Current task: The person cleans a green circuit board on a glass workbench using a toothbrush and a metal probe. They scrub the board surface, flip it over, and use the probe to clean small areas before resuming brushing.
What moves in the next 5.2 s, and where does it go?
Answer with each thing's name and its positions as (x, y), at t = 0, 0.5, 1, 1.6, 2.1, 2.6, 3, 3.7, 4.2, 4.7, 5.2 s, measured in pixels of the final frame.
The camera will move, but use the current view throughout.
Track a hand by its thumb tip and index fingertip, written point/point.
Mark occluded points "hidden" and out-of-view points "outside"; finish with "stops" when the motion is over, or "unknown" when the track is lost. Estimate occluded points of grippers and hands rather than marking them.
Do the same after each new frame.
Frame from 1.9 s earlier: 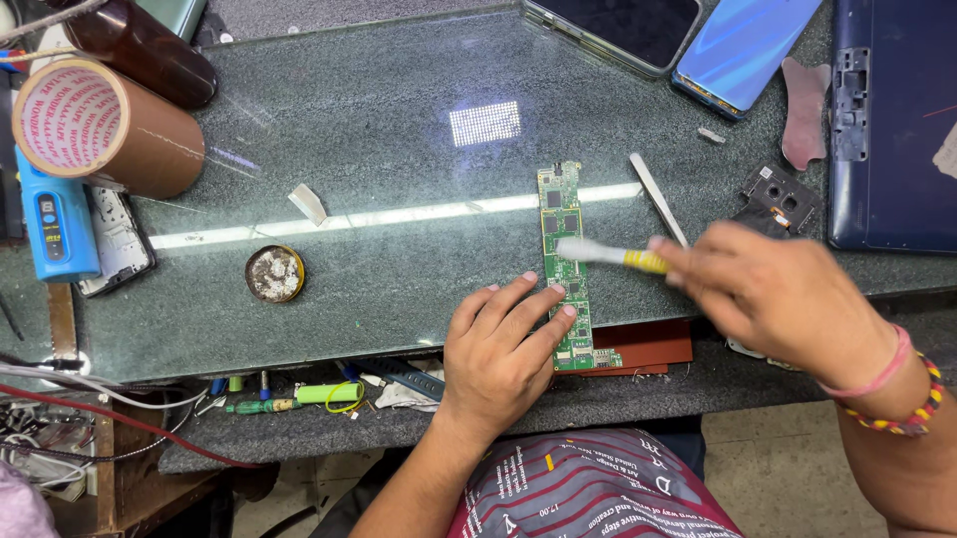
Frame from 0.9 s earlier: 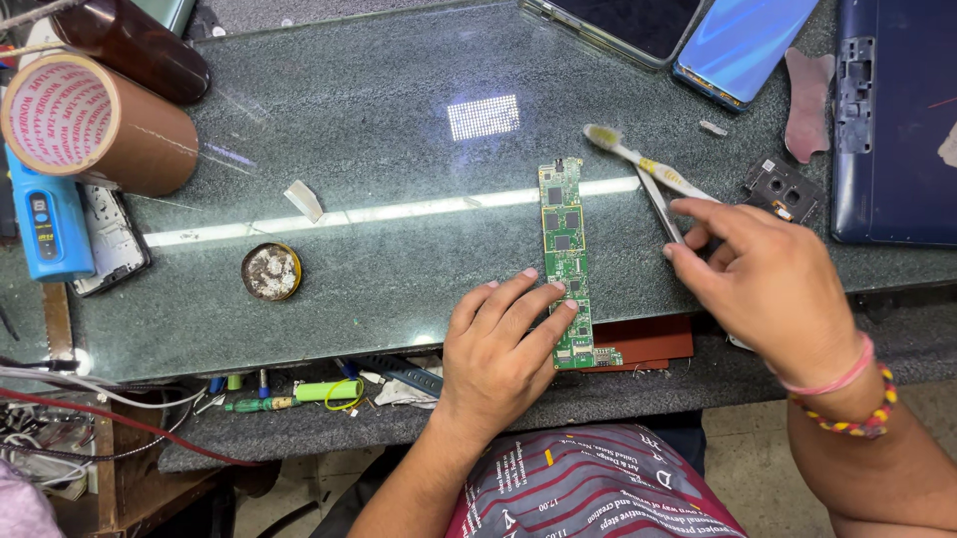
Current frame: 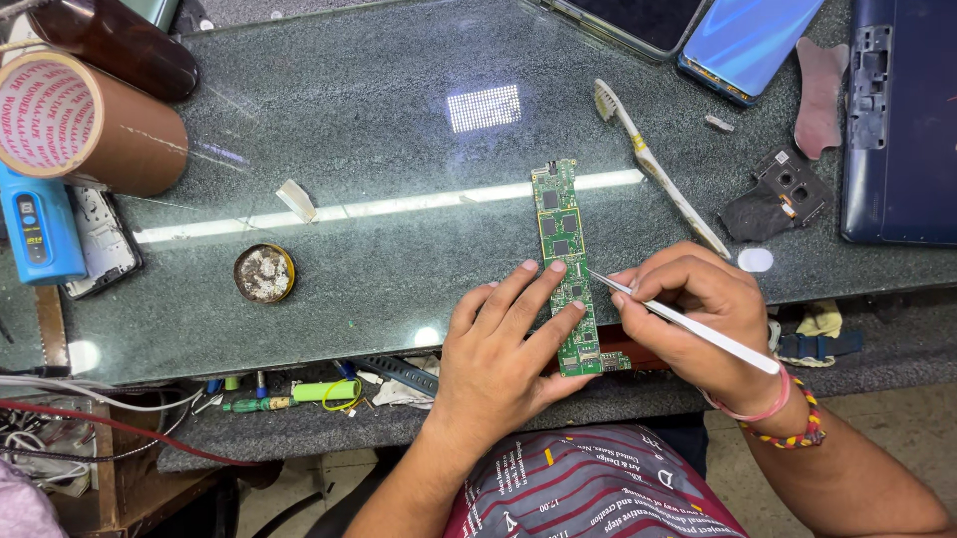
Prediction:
green circuit board: (565, 267) (566, 265) (569, 268) (554, 286) (542, 287) (521, 278) (520, 281) (525, 286) stops
white and yellow toothbrush: (658, 169) (658, 169) (658, 169) (658, 169) (667, 166) (649, 291) (668, 295) (633, 309) (645, 288) (636, 313) (658, 301)
metal tweezers (probe): (685, 321) (681, 316) (685, 316) (747, 274) (731, 199) stops
left hand: (586, 373)/(575, 306) (589, 370)/(575, 304) (600, 386)/(575, 312) (587, 336)/(559, 270) (538, 318)/(555, 263) (528, 321)/(557, 260) (530, 335)/(562, 260) (538, 334)/(567, 267) (587, 361)/(570, 284) (576, 357)/(575, 287) (565, 341)/(572, 282)
right hand: (623, 302)/(635, 299) (620, 305)/(634, 301) (627, 295)/(638, 291) (669, 267)/(714, 298) (663, 206)/(691, 177) (659, 298)/(639, 257) (675, 318)/(662, 267) (630, 345)/(615, 285) (648, 317)/(628, 268) (644, 346)/(622, 294) (650, 342)/(634, 287)

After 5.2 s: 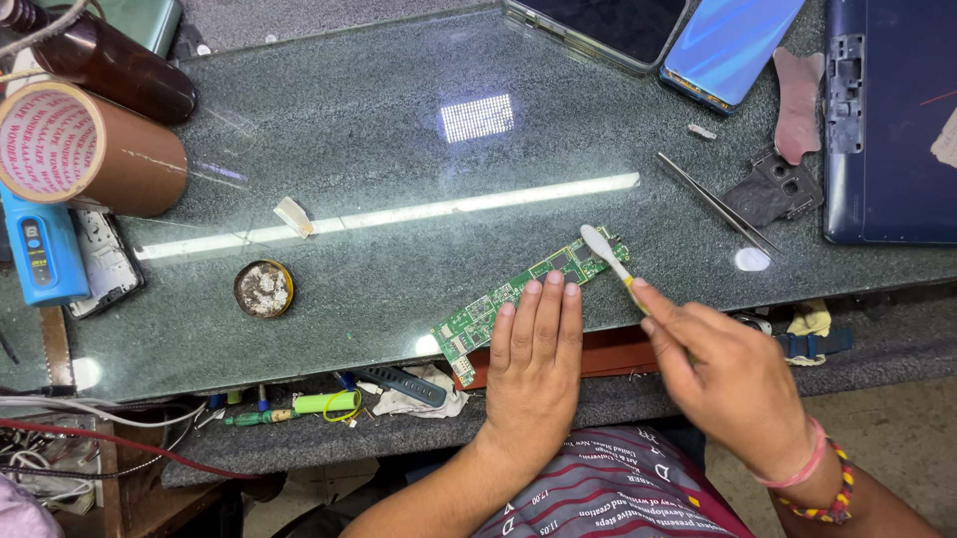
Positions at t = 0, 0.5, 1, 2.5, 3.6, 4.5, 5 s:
green circuit board: (528, 291) (528, 291) (527, 288) (528, 289) (530, 293) (547, 269) (535, 273)
white and yellow toothbrush: (648, 303) (646, 300) (640, 301) (641, 306) (658, 365) (656, 307) (606, 333)
left hand: (561, 345)/(566, 286) (577, 340)/(568, 284) (586, 344)/(567, 284) (591, 348)/(566, 282) (479, 387)/(486, 343) (522, 354)/(485, 299) (517, 354)/(486, 305)
right hand: (644, 344)/(626, 290) (645, 342)/(626, 287) (643, 344)/(623, 289) (648, 351)/(622, 297) (679, 396)/(651, 355) (654, 340)/(646, 296) (630, 361)/(590, 313)

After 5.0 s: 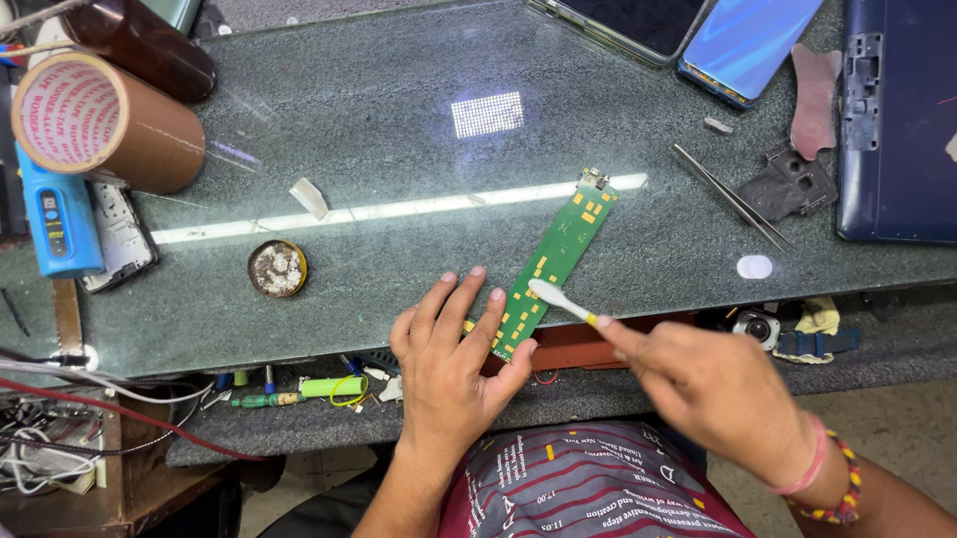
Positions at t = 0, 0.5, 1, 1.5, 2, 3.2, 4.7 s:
white and yellow toothbrush: (618, 329) (625, 377) (629, 384) stops
metal tweezers (probe): (733, 197) (733, 197) (743, 203) (828, 180) (734, 292) (717, 293) (712, 297)
left hand: (529, 346)/(500, 296) (502, 333)/(490, 281) (653, 346)/(623, 258) (627, 319)/(625, 245) (619, 300)/(624, 240) stops
right hand: (642, 356)/(604, 307) (659, 403)/(634, 378) (751, 249)/(771, 210) (772, 222)/(773, 206) (669, 264)/(692, 269) (656, 262)/(680, 264) (652, 267)/(674, 269)

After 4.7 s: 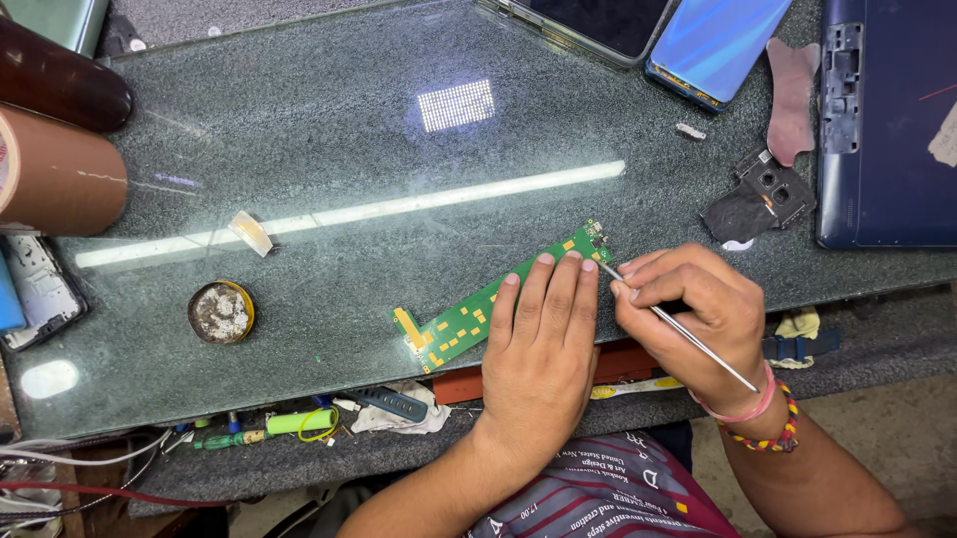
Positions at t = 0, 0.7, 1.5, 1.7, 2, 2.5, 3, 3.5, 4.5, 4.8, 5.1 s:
green circuit board: (508, 299) (517, 292) (510, 254) stops
metal tweezers (probe): (677, 326) (676, 324) (588, 399) (585, 397) (583, 396) (582, 397) (587, 398) (583, 388) (581, 389) (588, 387) (590, 390)
left hand: (583, 326)/(584, 266) (487, 365)/(455, 314) (504, 375)/(471, 337) stops
right hand: (615, 293)/(637, 296) (617, 286)/(638, 291) (527, 386)/(549, 384) (526, 393)/(543, 387) (524, 391)/(542, 386) (523, 392)/(543, 387) (527, 396)/(546, 389) (529, 396)/(543, 384) stops

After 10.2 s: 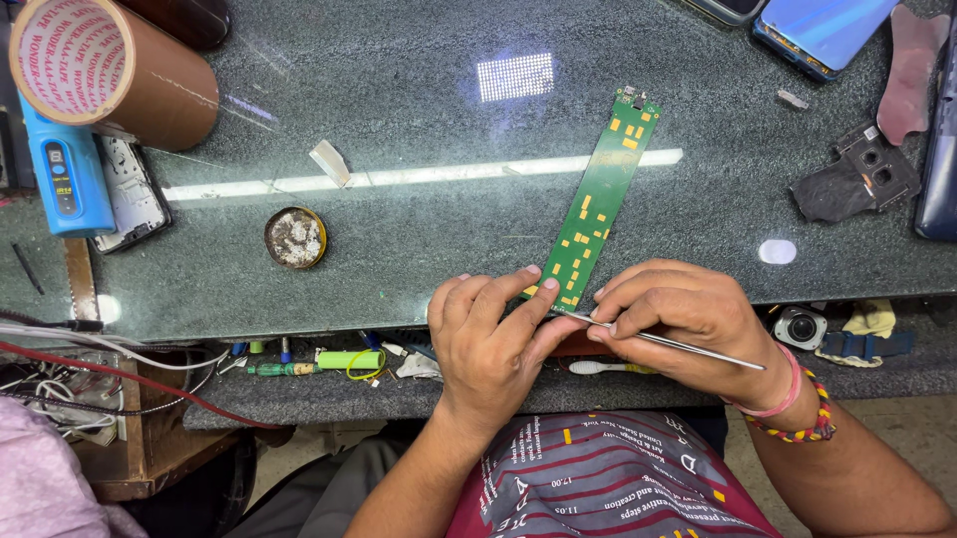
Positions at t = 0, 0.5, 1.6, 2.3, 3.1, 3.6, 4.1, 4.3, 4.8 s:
metal tweezers (probe): (662, 341) (665, 339) (659, 343) (660, 344) (661, 341) (653, 343) (700, 355) (724, 422) (661, 336)
left hand: (577, 323)/(553, 286) (579, 324)/(552, 288) (574, 326)/(549, 291) (575, 324)/(550, 292) (576, 323)/(546, 282) (576, 321)/(538, 271) stops
right hand: (603, 345)/(621, 335) (606, 341)/(624, 334) (604, 348)/(620, 338) (601, 347)/(621, 337) (601, 340)/(620, 332) (593, 344)/(612, 335) (632, 342)/(644, 342) (657, 389)/(639, 386) (655, 396)/(637, 361)

